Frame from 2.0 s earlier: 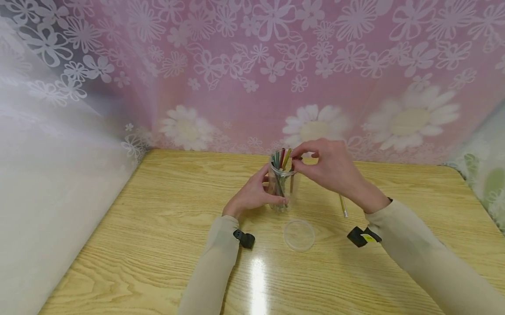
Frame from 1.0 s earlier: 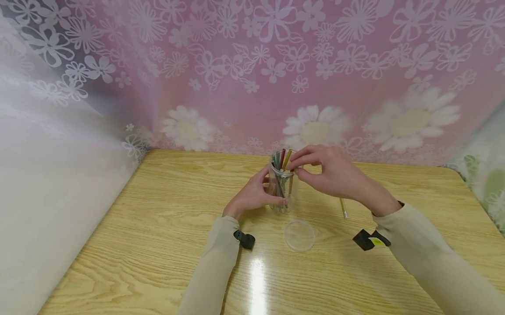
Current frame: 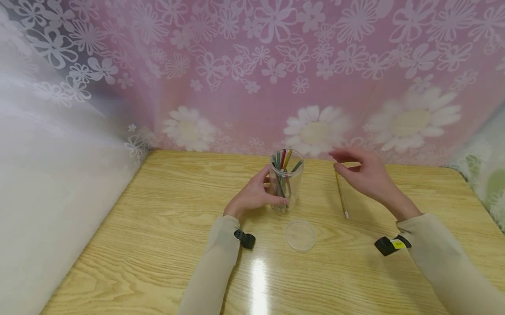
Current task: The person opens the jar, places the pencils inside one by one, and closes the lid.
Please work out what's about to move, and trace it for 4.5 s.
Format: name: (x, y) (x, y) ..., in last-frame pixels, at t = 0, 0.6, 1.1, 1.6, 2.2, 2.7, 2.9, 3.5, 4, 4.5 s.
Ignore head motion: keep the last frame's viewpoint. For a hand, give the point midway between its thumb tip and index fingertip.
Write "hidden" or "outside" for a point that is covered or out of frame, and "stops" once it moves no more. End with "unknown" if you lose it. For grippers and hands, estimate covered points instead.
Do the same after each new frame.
yellow pencil: (341, 192) (341, 192) (341, 192) (340, 190) (344, 191) (349, 185) (352, 179) (362, 160) (366, 141) (370, 126)
right hand: (336, 159) (345, 170) (343, 170) (339, 173) (341, 174) (353, 160) (360, 152) (378, 136) (391, 118) (403, 101)

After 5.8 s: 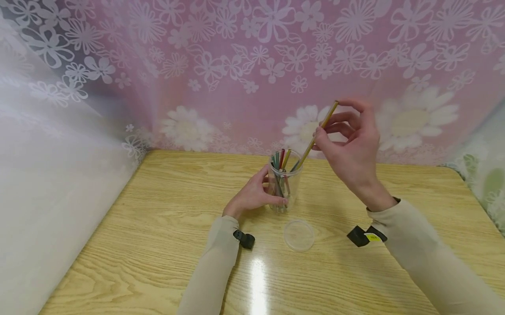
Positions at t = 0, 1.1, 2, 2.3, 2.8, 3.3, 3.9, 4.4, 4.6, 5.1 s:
yellow pencil: (313, 142) (302, 154) (295, 174) (294, 178) (291, 182) (292, 182) (294, 182) (293, 185) (292, 186) (286, 188)
right hand: (331, 117) (313, 133) (303, 155) (300, 158) (296, 165) (297, 166) (300, 163) (300, 169) (301, 172) (291, 174)

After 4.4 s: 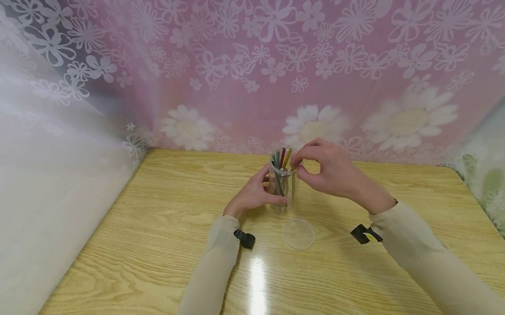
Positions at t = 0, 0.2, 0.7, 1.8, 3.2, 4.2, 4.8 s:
round translucent plastic lid: (299, 234) (299, 234) (299, 234) (299, 234) (302, 233) (331, 187) (308, 162)
right hand: (301, 168) (302, 171) (291, 173) (329, 185) (306, 240) (337, 195) (314, 169)

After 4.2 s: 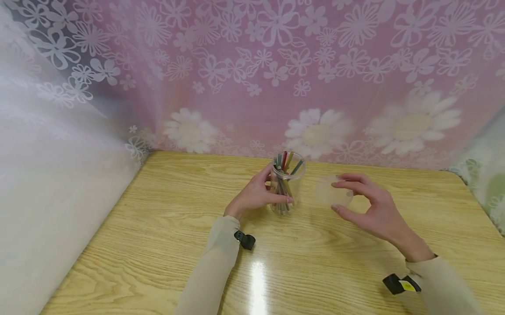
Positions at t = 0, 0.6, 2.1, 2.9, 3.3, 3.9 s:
round translucent plastic lid: (334, 191) (310, 165) (289, 163) stops
right hand: (339, 198) (316, 173) (298, 168) (303, 166) (296, 170) (296, 169)

